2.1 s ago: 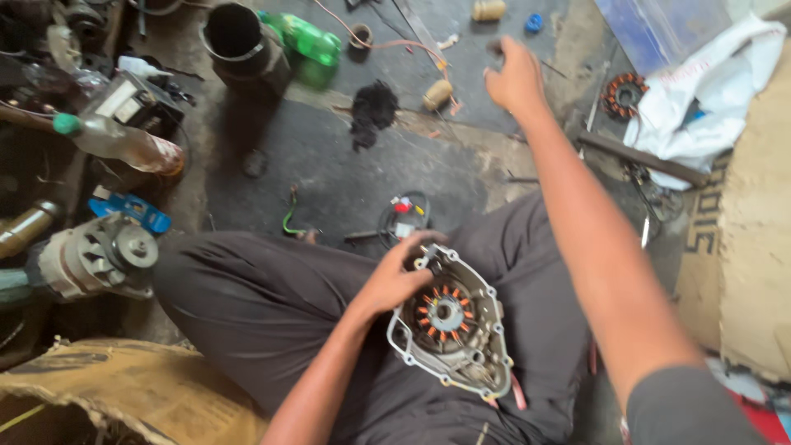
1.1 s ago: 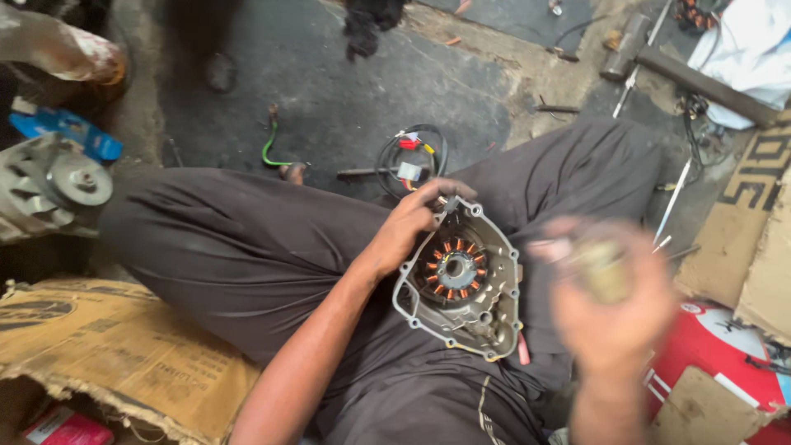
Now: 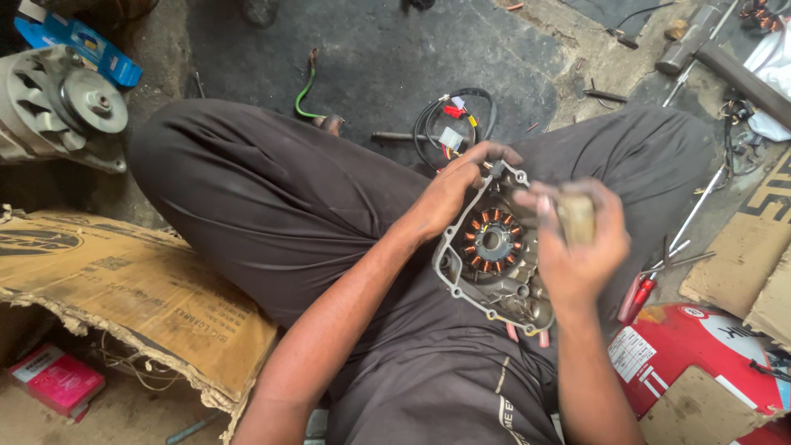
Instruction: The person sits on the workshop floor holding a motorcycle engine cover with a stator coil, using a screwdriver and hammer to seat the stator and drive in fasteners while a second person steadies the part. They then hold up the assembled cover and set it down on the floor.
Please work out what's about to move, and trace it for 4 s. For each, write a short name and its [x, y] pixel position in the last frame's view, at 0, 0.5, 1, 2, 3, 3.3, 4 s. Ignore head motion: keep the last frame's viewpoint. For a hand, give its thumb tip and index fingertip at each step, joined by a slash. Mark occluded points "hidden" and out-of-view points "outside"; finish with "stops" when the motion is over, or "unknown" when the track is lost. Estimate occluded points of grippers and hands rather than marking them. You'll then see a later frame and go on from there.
wooden-handled screwdriver: [575, 218] [547, 227] [549, 220] [603, 219] [530, 228] [610, 234] [543, 227]
left hand: [478, 180]/[513, 164] [480, 179]/[515, 163] [478, 179]/[513, 160] [479, 184]/[515, 160] [483, 196]/[521, 173] stops
right hand: [544, 195]/[567, 182] [520, 202]/[543, 191] [520, 207]/[534, 195] [562, 207]/[566, 194] [510, 216]/[516, 208] [563, 216]/[570, 206] [517, 210]/[525, 206]

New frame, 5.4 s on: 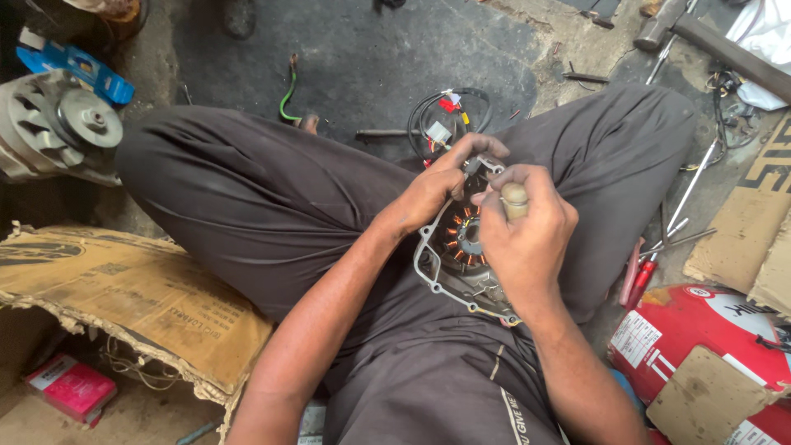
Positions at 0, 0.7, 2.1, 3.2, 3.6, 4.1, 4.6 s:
engine cover with stator coil: [467, 245] [475, 249] [524, 161] [486, 29] outside outside outside
wooden-handled screwdriver: [514, 200] [693, 198] [710, 108] stops
metal rod with flat head: [387, 132] [387, 132] [387, 132] [387, 132] [387, 132] [438, 130] [456, 40]
left hand: [461, 189]/[500, 152] [452, 210]/[474, 130] [411, 121]/[449, 118] outside outside [415, 134]/[422, 125] outside
right hand: [492, 187]/[499, 181] [660, 215]/[688, 179] [516, 215]/[547, 116] [623, 141]/[635, 119] outside outside outside

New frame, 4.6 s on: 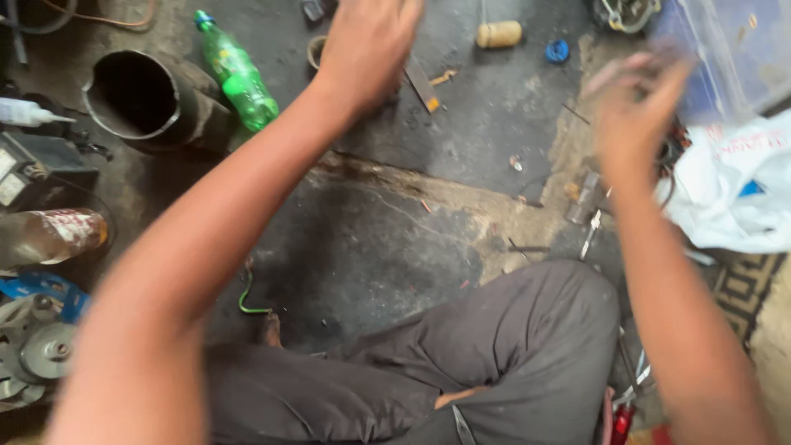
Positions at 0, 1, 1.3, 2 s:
hammer: [588, 199] [627, 154] [639, 141] [677, 191]
metal rod with flat head: [402, 234] [413, 12] stops
left hand: [402, 55]/[405, 44] [263, 269]/[268, 235] [355, 135]/[376, 109] outside/[446, 405]
right hand: [601, 81]/[628, 48] [583, 206]/[557, 197] [597, 139]/[597, 123] [559, 265]/[583, 262]

